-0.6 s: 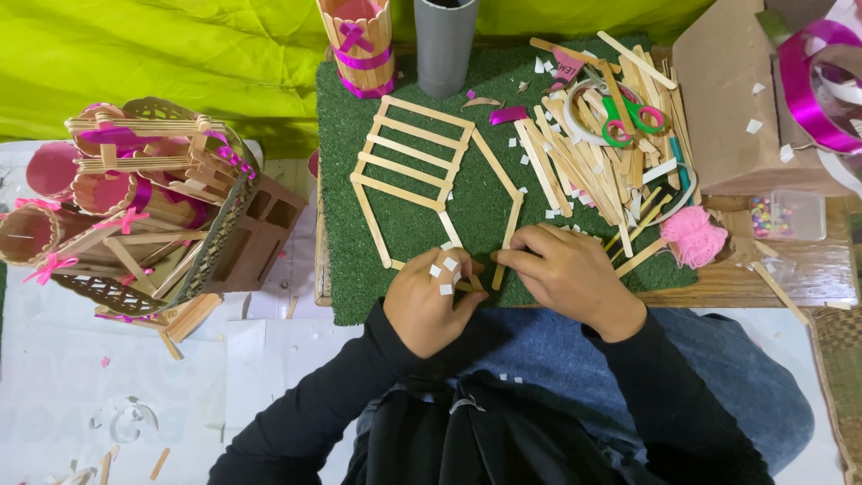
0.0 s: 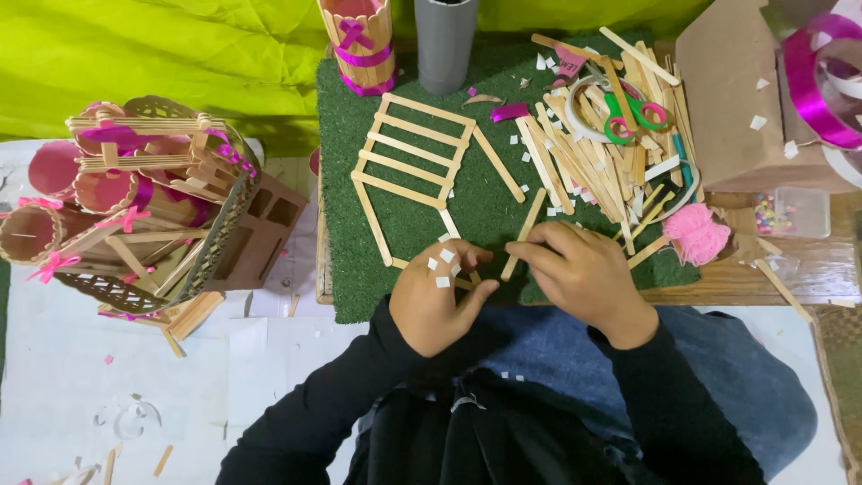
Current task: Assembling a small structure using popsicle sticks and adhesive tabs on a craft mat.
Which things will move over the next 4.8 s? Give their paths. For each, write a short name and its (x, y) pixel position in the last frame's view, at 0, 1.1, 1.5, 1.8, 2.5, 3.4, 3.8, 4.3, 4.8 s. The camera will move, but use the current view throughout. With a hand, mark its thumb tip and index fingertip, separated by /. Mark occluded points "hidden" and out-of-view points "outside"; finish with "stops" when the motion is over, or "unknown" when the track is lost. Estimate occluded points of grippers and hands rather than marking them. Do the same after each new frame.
wooden popsicle stick: (524, 234) (542, 241) (542, 241) (542, 241) (542, 241) (554, 251) (518, 290) (531, 291) (521, 304)
small white adhesive tab: hidden hidden hidden hidden (558, 335) (603, 262) (559, 277) (543, 261) (548, 274)
left hand: (498, 286)/(474, 267) (516, 389)/(555, 330) (501, 398)/(544, 370) (493, 393)/(553, 356) (480, 329)/(523, 233) (518, 280)/(502, 210) (535, 279)/(527, 239) (550, 288)/(539, 253) (543, 295)/(537, 264)
right hand: (528, 249)/(511, 251) (523, 330)/(522, 323) (523, 346)/(527, 332) (529, 337)/(531, 332) (564, 332)/(569, 333) (551, 274)/(607, 263) (554, 290)/(569, 281) (551, 263)/(552, 275) (556, 271)/(562, 277)

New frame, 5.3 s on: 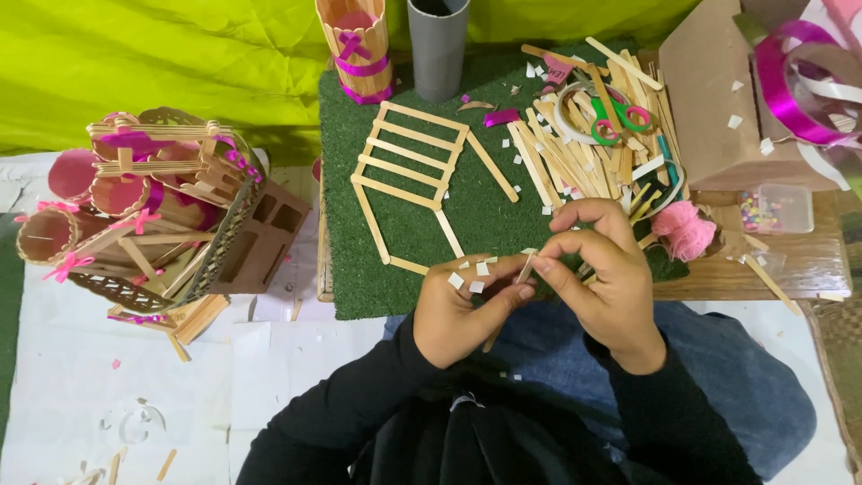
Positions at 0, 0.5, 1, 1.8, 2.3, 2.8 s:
wooden popsicle stick: (509, 302) (511, 309) (509, 287) (508, 293) (499, 317) (504, 306)
small white adhesive tab: (532, 255) (539, 252) hidden hidden (538, 289) (536, 276)
left hand: (535, 298)/(534, 267) (533, 293)/(542, 259) (530, 279)/(537, 248) (539, 279)/(536, 265) (535, 289)/(537, 289) (530, 271)/(530, 280)
right hand: (536, 256)/(546, 258) (536, 255)/(581, 224) (544, 247)/(571, 221) (528, 272)/(558, 248) (529, 292)/(565, 287) (545, 310)/(565, 286)

